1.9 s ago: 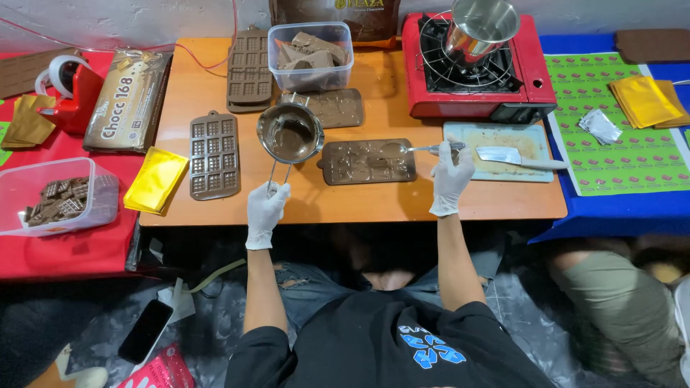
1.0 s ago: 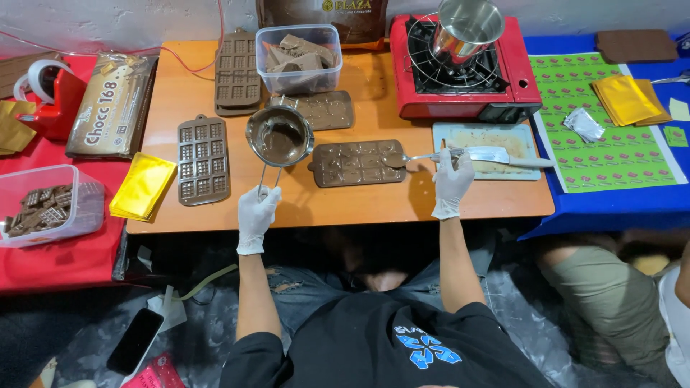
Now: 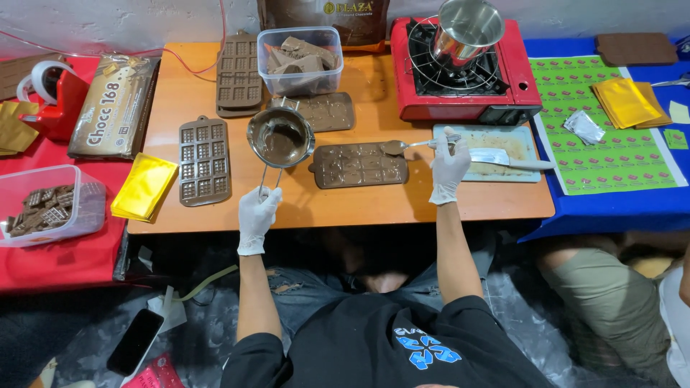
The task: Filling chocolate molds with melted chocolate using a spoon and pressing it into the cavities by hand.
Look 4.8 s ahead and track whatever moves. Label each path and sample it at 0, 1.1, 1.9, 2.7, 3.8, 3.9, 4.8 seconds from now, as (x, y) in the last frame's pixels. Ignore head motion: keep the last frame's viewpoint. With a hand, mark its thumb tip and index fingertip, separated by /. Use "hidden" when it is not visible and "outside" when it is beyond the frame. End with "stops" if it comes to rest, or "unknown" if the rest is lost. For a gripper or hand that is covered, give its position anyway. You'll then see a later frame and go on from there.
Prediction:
chocolate-coated metal spoon: (419, 143) (394, 143) (380, 142) (372, 141) (359, 154) (360, 155) (364, 168)
right hand: (442, 134)/(444, 130) (416, 135)/(418, 130) (399, 133)/(399, 128) (392, 130)/(393, 125) (375, 143)/(376, 139) (376, 145)/(377, 141) (381, 158)/(381, 153)

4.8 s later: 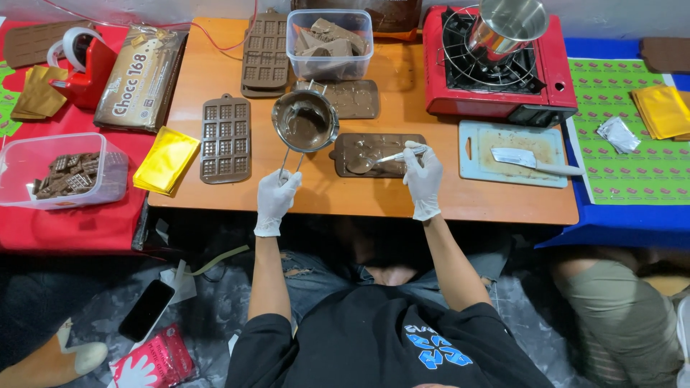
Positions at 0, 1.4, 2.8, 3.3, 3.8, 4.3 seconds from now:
chocolate-coated metal spoon: (387, 158) (409, 161) (408, 159) (412, 159) (416, 160) (426, 164)
right hand: (406, 150)/(406, 145) (431, 154)/(432, 149) (429, 153)/(429, 149) (434, 152)/(434, 147) (438, 152)/(438, 147) (449, 157)/(450, 152)

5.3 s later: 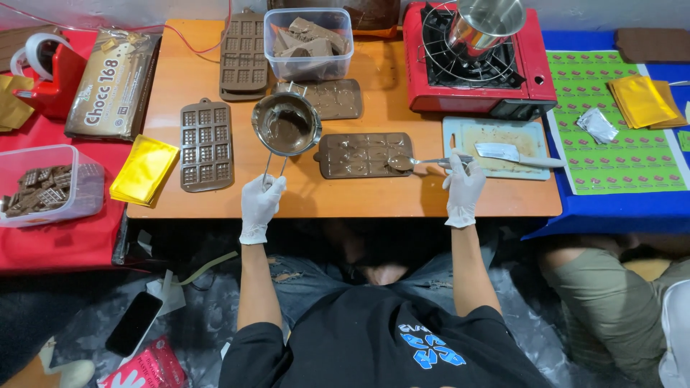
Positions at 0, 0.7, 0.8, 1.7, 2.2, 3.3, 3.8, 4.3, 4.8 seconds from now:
chocolate-coated metal spoon: (428, 162) (432, 162) (432, 162) (429, 163) (430, 163) (429, 147) stops

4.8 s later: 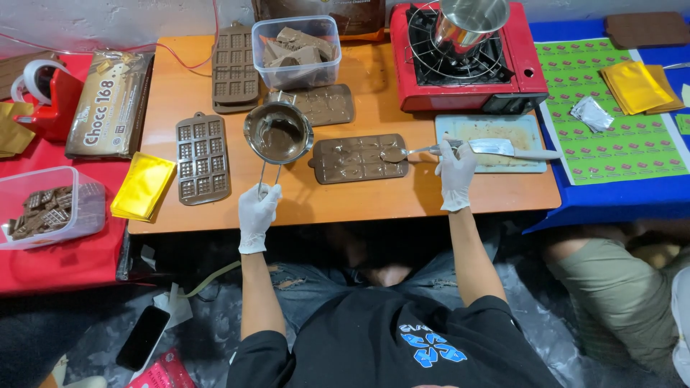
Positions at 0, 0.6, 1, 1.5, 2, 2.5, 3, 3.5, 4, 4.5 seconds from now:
chocolate-coated metal spoon: (423, 150) (419, 135) (418, 136) (421, 135) (422, 132) (414, 133) (395, 134) (385, 136) (373, 134) (367, 130)
right hand: (444, 142)/(446, 139) (442, 127)/(441, 124) (441, 127)/(441, 127) (444, 127)/(444, 129) (444, 126)/(444, 119) (435, 129)/(435, 124) (416, 131)/(417, 126) (401, 127)/(401, 122) (389, 126)/(389, 120) (383, 121)/(383, 115)

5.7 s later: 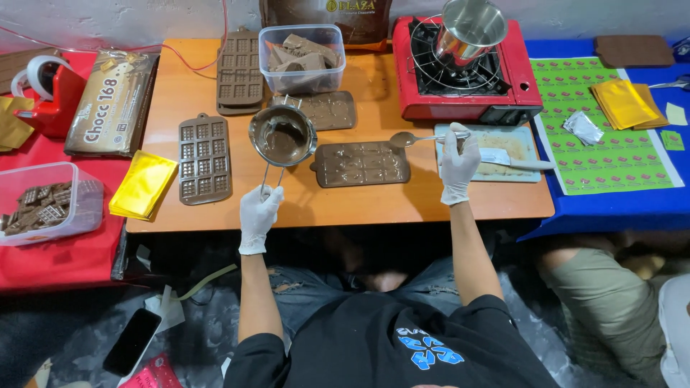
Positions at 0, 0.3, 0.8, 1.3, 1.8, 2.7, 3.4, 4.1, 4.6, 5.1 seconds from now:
chocolate-coated metal spoon: (429, 138) (426, 142) (430, 135) (430, 135) (404, 140) (397, 141) (387, 139) (411, 144) (412, 149) (404, 149)
right hand: (453, 132)/(454, 126) (448, 137)/(450, 132) (452, 131)/(451, 126) (454, 131)/(455, 126) (423, 133)/(425, 128) (415, 133)/(416, 128) (401, 133)/(403, 127) (433, 136)/(434, 137) (431, 144)/(430, 140) (421, 142)/(421, 137)

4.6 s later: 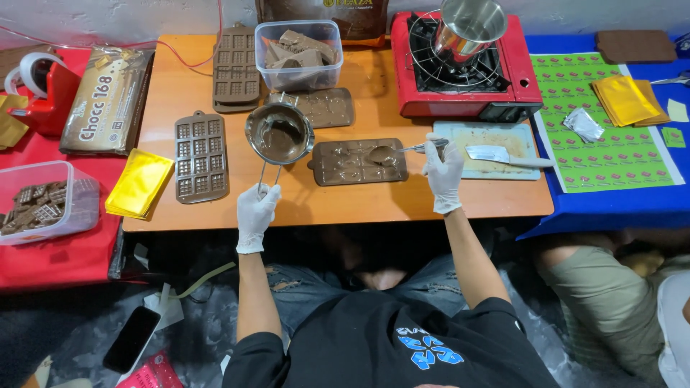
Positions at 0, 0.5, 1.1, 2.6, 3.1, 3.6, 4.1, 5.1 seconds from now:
chocolate-coated metal spoon: (410, 148) (401, 147) (406, 148) (390, 151) (386, 150) (386, 151) (390, 146) (379, 139)
right hand: (428, 142)/(428, 138) (418, 141)/(418, 135) (424, 142)/(424, 138) (408, 142)/(408, 138) (401, 144)/(401, 139) (403, 144)/(404, 139) (409, 140)/(410, 135) (397, 132)/(398, 128)

